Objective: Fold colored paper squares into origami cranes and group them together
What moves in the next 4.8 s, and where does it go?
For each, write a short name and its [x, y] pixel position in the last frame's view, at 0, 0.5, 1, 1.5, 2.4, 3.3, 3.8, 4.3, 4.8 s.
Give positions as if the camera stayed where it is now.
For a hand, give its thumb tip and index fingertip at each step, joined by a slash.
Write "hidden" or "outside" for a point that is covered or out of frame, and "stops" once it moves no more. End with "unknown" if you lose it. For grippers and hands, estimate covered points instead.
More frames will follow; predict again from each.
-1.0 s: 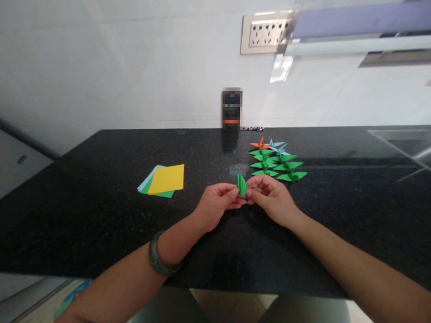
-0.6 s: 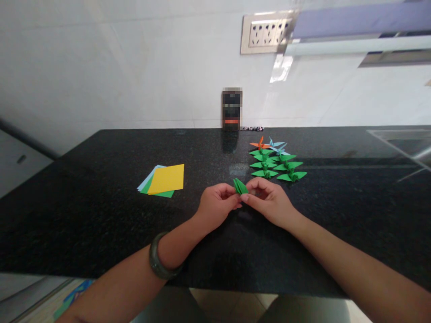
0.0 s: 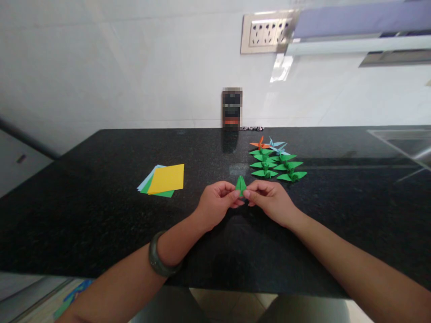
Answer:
green origami crane: [241, 187] [241, 188] [240, 191] [242, 194] [241, 199] stops
left hand: [244, 193]/[238, 195] [247, 199]/[242, 198] [240, 189]/[240, 195] [246, 195]/[243, 200] [244, 195]/[240, 204] [247, 197]/[243, 200] [245, 195]/[240, 197] [243, 194]/[238, 196] [243, 193]/[242, 193]
right hand: [243, 193]/[245, 197] [246, 195]/[248, 193] [249, 200]/[243, 204] [250, 191]/[250, 186] [249, 198]/[248, 195] [248, 197]/[248, 198] [250, 198]/[245, 200] [250, 200]/[241, 199] [247, 188]/[245, 192]

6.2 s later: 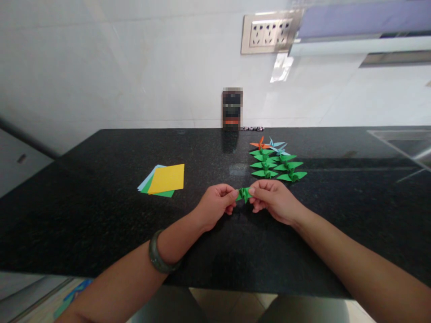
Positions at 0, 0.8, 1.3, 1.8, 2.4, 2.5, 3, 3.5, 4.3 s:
green origami crane: [244, 195] [245, 193] [245, 191] [255, 186] [273, 191] [268, 189] [259, 169] [239, 145] [240, 147]
left hand: [243, 192]/[236, 199] [241, 191]/[235, 198] [242, 191]/[236, 197] [236, 185]/[229, 193] [232, 182]/[229, 187] [233, 181]/[230, 187] [210, 160]/[209, 167] [164, 152]/[165, 158] [171, 185]/[173, 182]
right hand: [247, 191]/[251, 196] [249, 191]/[252, 194] [251, 192]/[253, 193] [262, 185]/[267, 189] [277, 188]/[285, 189] [274, 188]/[279, 189] [265, 168]/[269, 170] [241, 141]/[243, 142] [245, 132]/[250, 129]

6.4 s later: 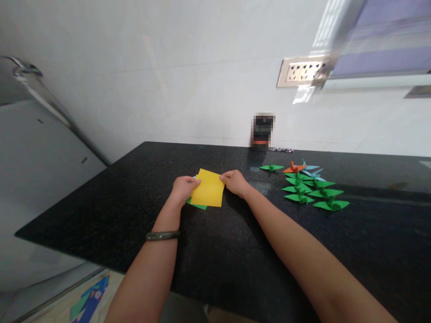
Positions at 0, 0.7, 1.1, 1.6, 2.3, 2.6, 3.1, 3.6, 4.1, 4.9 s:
yellow paper square: [209, 188] [266, 212] [261, 197] [262, 194] [278, 194] [278, 190] [278, 193] stops
left hand: [201, 181]/[199, 185] [211, 185]/[205, 175] [245, 178]/[236, 177] [242, 175]/[258, 180] [276, 202]/[276, 194] [273, 196]/[273, 192] [270, 196]/[267, 195] stops
right hand: [220, 178]/[218, 183] [275, 200]/[279, 207] [282, 195]/[281, 196] [282, 212]/[270, 209] [283, 196]/[288, 197] [285, 191]/[287, 199] stops

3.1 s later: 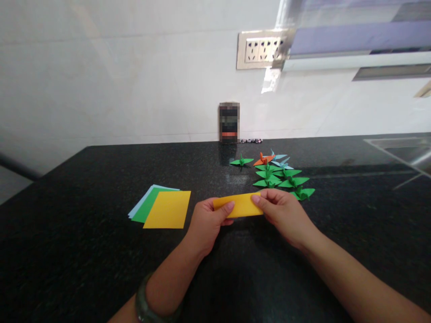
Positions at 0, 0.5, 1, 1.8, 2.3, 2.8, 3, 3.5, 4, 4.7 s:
yellow paper square: [239, 205] [238, 206] [238, 207] [238, 207] [238, 206] [238, 207] [239, 209] [247, 209] [243, 204] [241, 219]
left hand: [236, 203]/[235, 201] [234, 203]/[235, 201] [236, 206]/[234, 201] [235, 203]/[235, 202] [235, 203]/[235, 202] [235, 204]/[235, 204] [231, 200]/[233, 206] [246, 215]/[242, 225] [244, 212]/[241, 219] [243, 213]/[236, 190]
right hand: [251, 197]/[255, 206] [250, 199]/[254, 208] [249, 199]/[255, 205] [249, 197]/[255, 205] [249, 196]/[254, 204] [251, 196]/[253, 203] [249, 198]/[253, 205] [244, 205]/[244, 201] [248, 199]/[252, 208] [246, 213]/[245, 222]

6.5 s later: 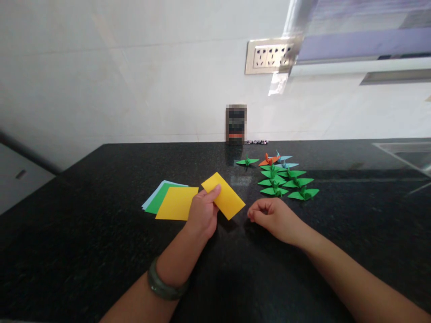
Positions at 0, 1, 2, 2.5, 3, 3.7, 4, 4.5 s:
yellow paper square: [224, 196] [244, 203] [244, 208] [251, 219] [247, 208] [251, 218] [250, 223] [243, 212]
left hand: [223, 186]/[223, 185] [249, 202]/[252, 199] [249, 201]/[249, 203] [252, 211]/[250, 216] [244, 203]/[245, 209] [248, 207]/[245, 221] [248, 209]/[248, 220] [241, 199]/[239, 212]
right hand: [249, 213]/[250, 220] [255, 201]/[256, 209] [250, 199]/[253, 206] [250, 206]/[255, 215] [251, 200]/[254, 207] [246, 201]/[254, 213] [247, 210]/[253, 217] [249, 202]/[253, 209]

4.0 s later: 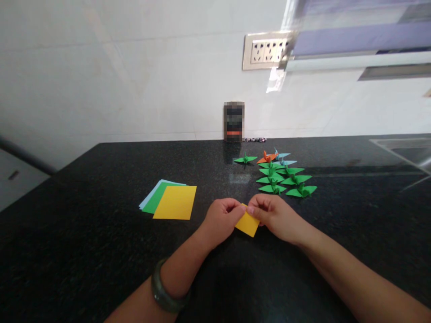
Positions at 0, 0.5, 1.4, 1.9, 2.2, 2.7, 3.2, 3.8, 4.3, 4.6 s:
yellow paper square: [248, 222] [241, 211] [242, 214] [237, 203] [243, 206] [241, 201] [243, 197] [245, 204] [247, 211] [235, 212]
left hand: [246, 207]/[246, 218] [239, 197]/[237, 210] [240, 200]/[235, 213] [230, 187]/[242, 200] [240, 200]/[243, 197] [242, 202]/[242, 200] [244, 199]/[244, 203] [236, 191]/[241, 200] [241, 202]/[242, 198] [235, 199]/[238, 197]
right hand: [245, 208]/[251, 216] [247, 201]/[251, 208] [241, 212]/[249, 218] [250, 204]/[245, 205] [245, 214]/[235, 215] [246, 205]/[246, 212] [248, 201]/[249, 208] [250, 195]/[253, 194] [248, 198]/[247, 197] [245, 199]/[240, 201]

